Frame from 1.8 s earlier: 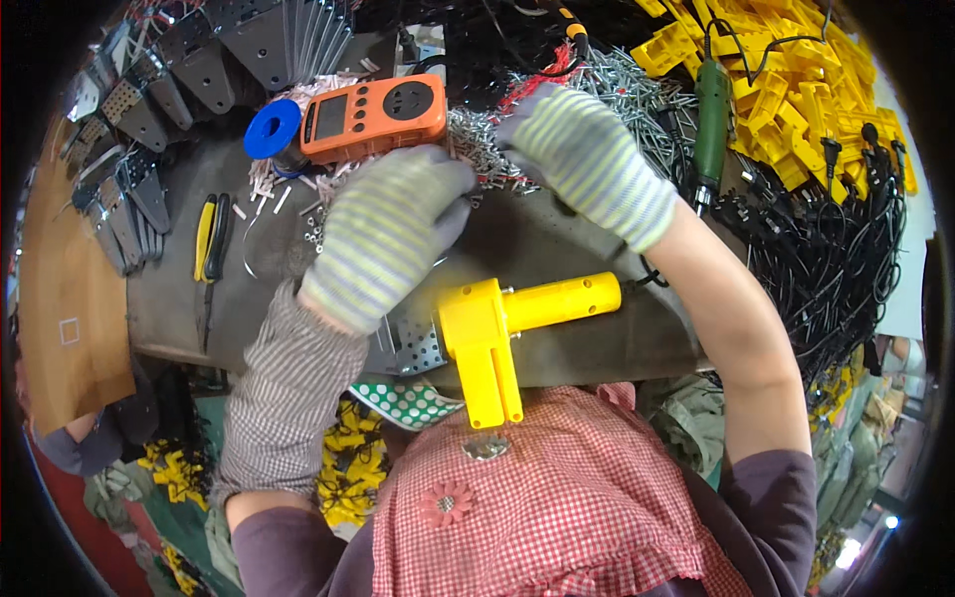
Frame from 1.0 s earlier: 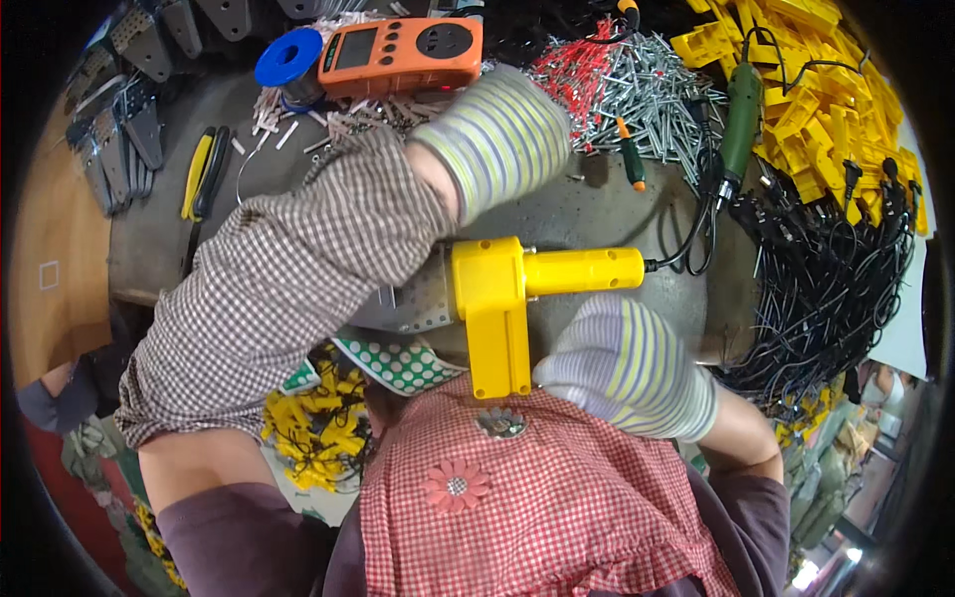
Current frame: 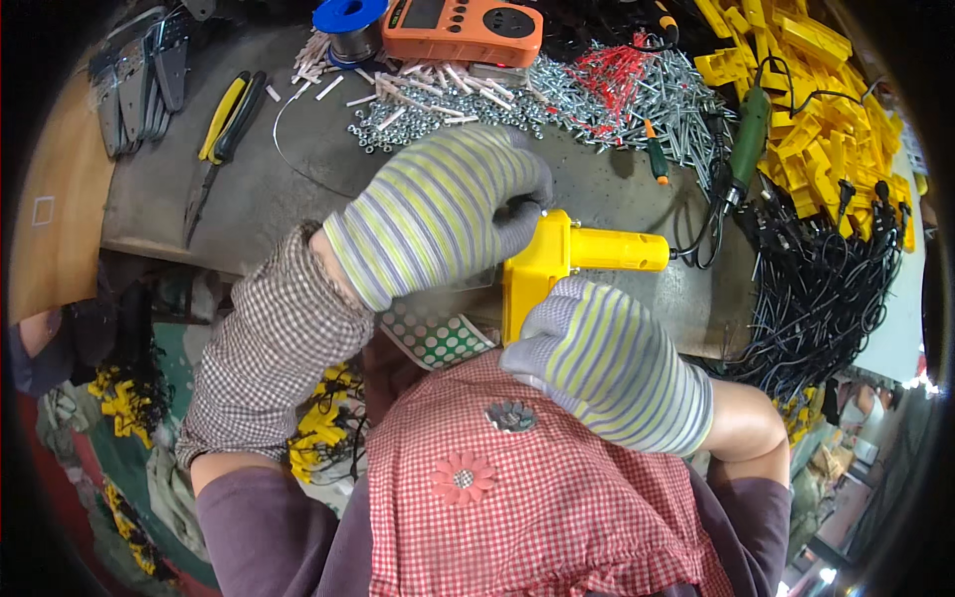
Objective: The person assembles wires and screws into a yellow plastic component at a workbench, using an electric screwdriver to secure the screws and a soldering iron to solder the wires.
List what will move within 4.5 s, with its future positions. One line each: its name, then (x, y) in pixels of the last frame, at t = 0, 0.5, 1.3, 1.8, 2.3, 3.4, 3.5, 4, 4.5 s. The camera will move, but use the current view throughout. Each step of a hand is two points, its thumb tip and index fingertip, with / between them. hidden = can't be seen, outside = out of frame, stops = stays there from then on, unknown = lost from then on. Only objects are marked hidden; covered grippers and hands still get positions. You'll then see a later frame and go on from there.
yellow pipe welder with metal plate and cord: (537, 257) (551, 243) (602, 237) (602, 237) (590, 246) (566, 246) (566, 245) (569, 237) (562, 246)
green electric screwdriver: (749, 140) (749, 140) (749, 140) (749, 140) (749, 140) (749, 140) (749, 140) (754, 142) (846, 226)
left hand: (529, 220)/(530, 194) (537, 213)/(531, 186) (604, 145)/(600, 136) (639, 217)/(654, 197) (630, 281)/(656, 244) (608, 291)/(627, 236) (607, 290)/(625, 235) (634, 282)/(622, 237) (632, 286)/(615, 242)
right hand: (526, 377)/(524, 359) (638, 253)/(628, 224) (691, 228)/(702, 215) (652, 209)/(653, 205) (656, 211)/(644, 189) (648, 291)/(647, 241) (645, 297)/(645, 254) (741, 146)/(773, 136) (849, 258)/(781, 145)

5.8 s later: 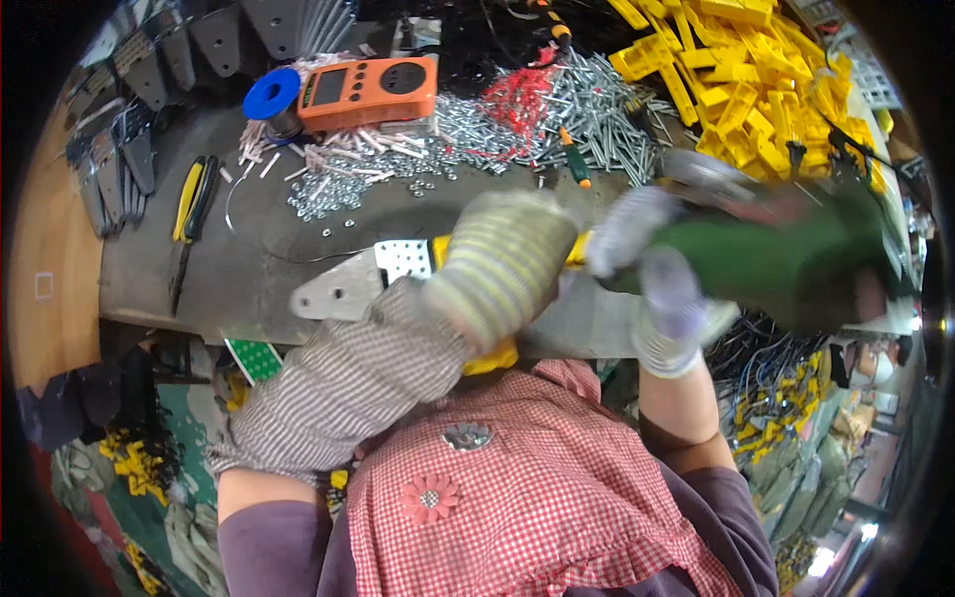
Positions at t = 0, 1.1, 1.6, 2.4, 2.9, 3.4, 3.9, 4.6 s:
yellow pipe welder with metal plate and cord: (470, 266) (484, 235) (492, 233) (494, 273) (504, 281) (498, 284) (485, 288) (485, 288)
green electric screwdriver: (754, 261) (602, 408) (611, 446) (708, 238) (573, 116) (610, 111) (680, 224) (651, 221)
left hand: (553, 266)/(555, 228) (571, 220)/(566, 192) (574, 220)/(569, 201) (471, 302)/(474, 222) (469, 319)/(460, 241) (461, 326)/(458, 243) (322, 243)/(318, 235) (419, 294)/(406, 274)
right hand: (699, 398)/(713, 230) (521, 388)/(500, 355) (520, 447)/(554, 353) (579, 286)/(514, 218) (486, 243)/(468, 128) (569, 196)/(453, 152) (775, 208)/(730, 175) (750, 195)/(702, 171)

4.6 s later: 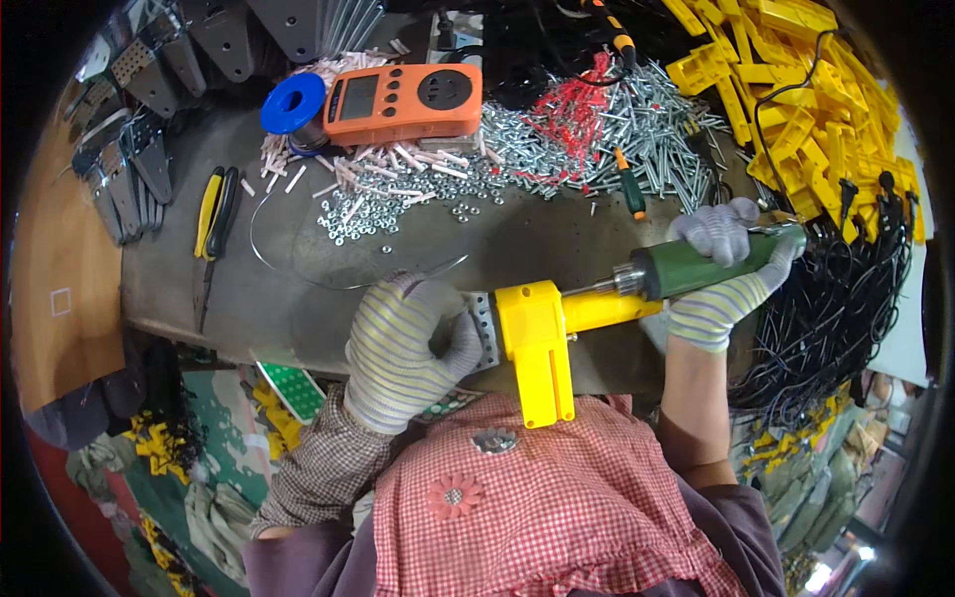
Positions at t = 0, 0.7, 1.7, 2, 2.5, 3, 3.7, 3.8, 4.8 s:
green electric screwdriver: (704, 263) (697, 258) (696, 259) (696, 258) (697, 262) (737, 282) (717, 322) (715, 320) (702, 319)
left hand: (462, 327)/(450, 308) (473, 324)/(467, 311) (472, 326)/(473, 299) (471, 327)/(472, 301) (482, 333)/(479, 300) (450, 306)/(441, 282) (434, 349)/(432, 342) (449, 364)/(447, 357) (484, 370)/(483, 347)
right hand: (805, 243)/(761, 214) (816, 240)/(759, 212) (810, 237)/(753, 207) (812, 237)/(754, 208) (812, 244)/(761, 210) (836, 286)/(802, 237) (813, 315)/(777, 276) (815, 314)/(777, 276) (806, 313)/(765, 290)

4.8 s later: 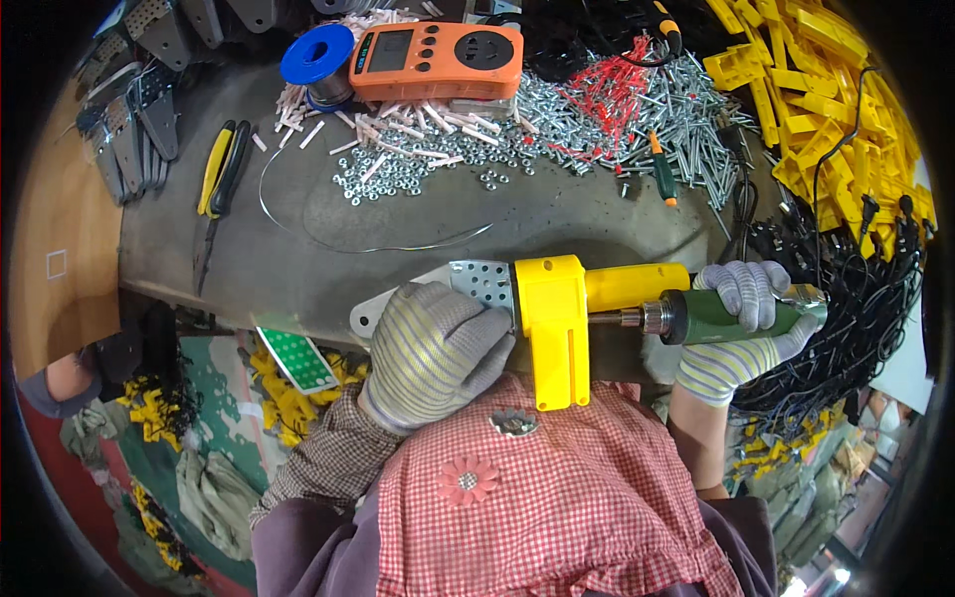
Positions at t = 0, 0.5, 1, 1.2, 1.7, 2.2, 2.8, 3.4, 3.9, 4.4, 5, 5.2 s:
yellow pipe welder with metal plate and cord: (551, 296) (549, 294) (543, 296) (546, 296) (543, 294) (448, 222) (450, 214) stops
green electric screwdriver: (728, 315) (726, 316) (834, 282) (803, 236) (799, 255) stops
green sheet of round stickers: (449, 375) (449, 375) (449, 375) (449, 375) (449, 375) (449, 375) (446, 362) (418, 362) (410, 358) (399, 356) (432, 364) (432, 364)
left hand: (502, 349)/(504, 324) (496, 353)/(505, 327) (490, 338)/(494, 327) (492, 337)/(495, 323) (458, 349)/(451, 256) (356, 255)/(338, 218) (426, 390)/(421, 365) (438, 376)/(430, 348) (437, 378)/(428, 353) (428, 381)/(420, 353) (416, 414)/(393, 369) (431, 278)/(374, 154)
right hand: (827, 322)/(792, 294) (828, 327)/(793, 297) (874, 282)/(847, 226) (793, 228)/(834, 197) (743, 146)/(759, 126) (505, 5)/(500, 2) (433, 151)/(362, 140) (442, 382)/(434, 359) (439, 367)/(437, 350) (438, 385)/(436, 366) (491, 146)/(498, 142) (461, 138)/(461, 121)

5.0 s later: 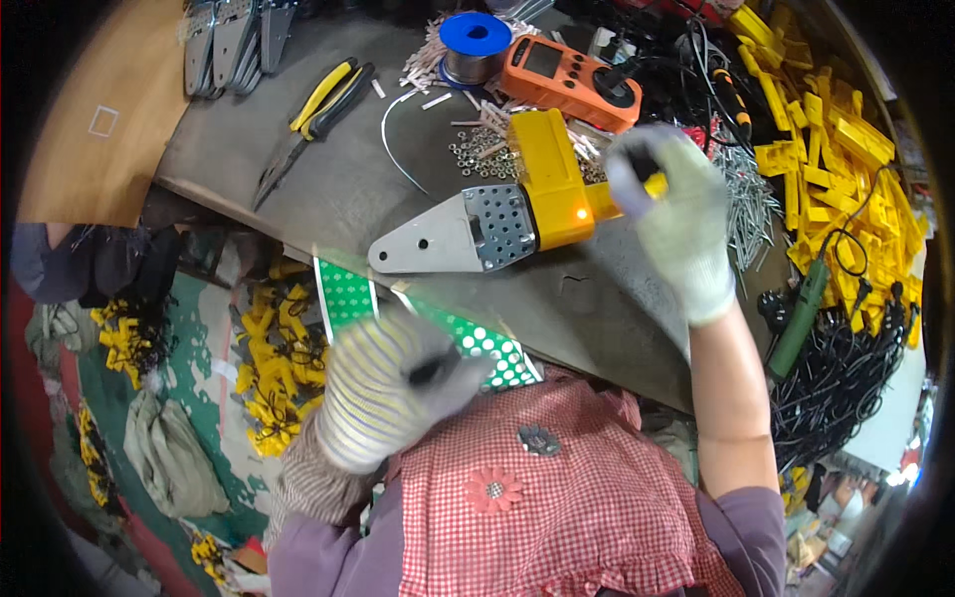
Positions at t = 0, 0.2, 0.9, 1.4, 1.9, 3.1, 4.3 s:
yellow pipe welder with metal plate and cord: (558, 210) (558, 207) (216, 291) hidden hidden hidden hidden
green sheet of round stickers: (485, 346) (485, 346) (485, 346) (485, 346) (502, 449) (470, 355) (470, 355)
left hand: (487, 383)/(471, 336) (518, 264)/(514, 138) (242, 312)/(172, 278) (356, 409)/(356, 394) (473, 449)/(494, 428) (411, 322)/(411, 314) (581, 274)/(598, 252)
right hand: (617, 166)/(622, 164) (586, 153)/(586, 140) (379, 469)/(296, 446) (554, 408)/(580, 377) (549, 470)/(549, 452) (576, 369)/(591, 354) (747, 120)/(753, 114)

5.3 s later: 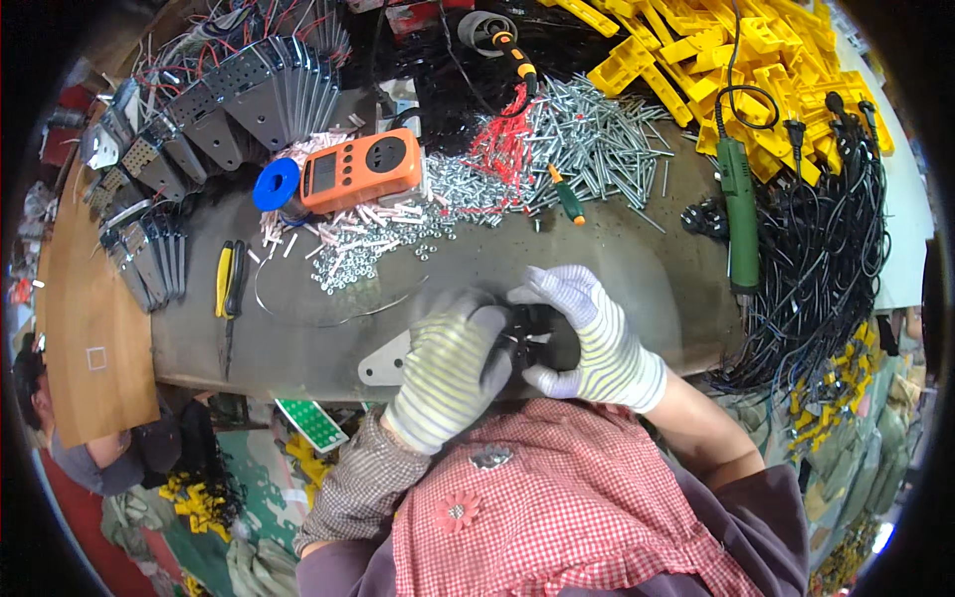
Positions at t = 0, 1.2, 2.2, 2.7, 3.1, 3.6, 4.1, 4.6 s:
gray metal heating plate with white wires: (433, 352) (466, 346) stops
black spacer piece: (537, 337) hidden (505, 335) hidden hidden hidden hidden hidden
yellow plastic housing half: hidden (565, 181) (462, 248) (493, 274) (484, 262) (478, 256) (480, 249) (495, 258)
long silver screws: hidden hidden hidden (541, 266) (545, 238) (499, 275) (492, 255) (571, 226)
left hand: (506, 355)/(505, 319) (502, 313)/(487, 229) (442, 305)/(406, 262) (472, 329)/(438, 277) (478, 320)/(435, 280) (476, 310)/(433, 265) (471, 305)/(432, 262) (482, 317)/(444, 271)
right hand: (534, 377)/(529, 278) (633, 200)/(635, 161) (658, 224)/(658, 214) (539, 272)/(542, 249) (543, 259)/(544, 225) (503, 284)/(507, 258) (489, 273)/(503, 251) (525, 229)/(557, 195)

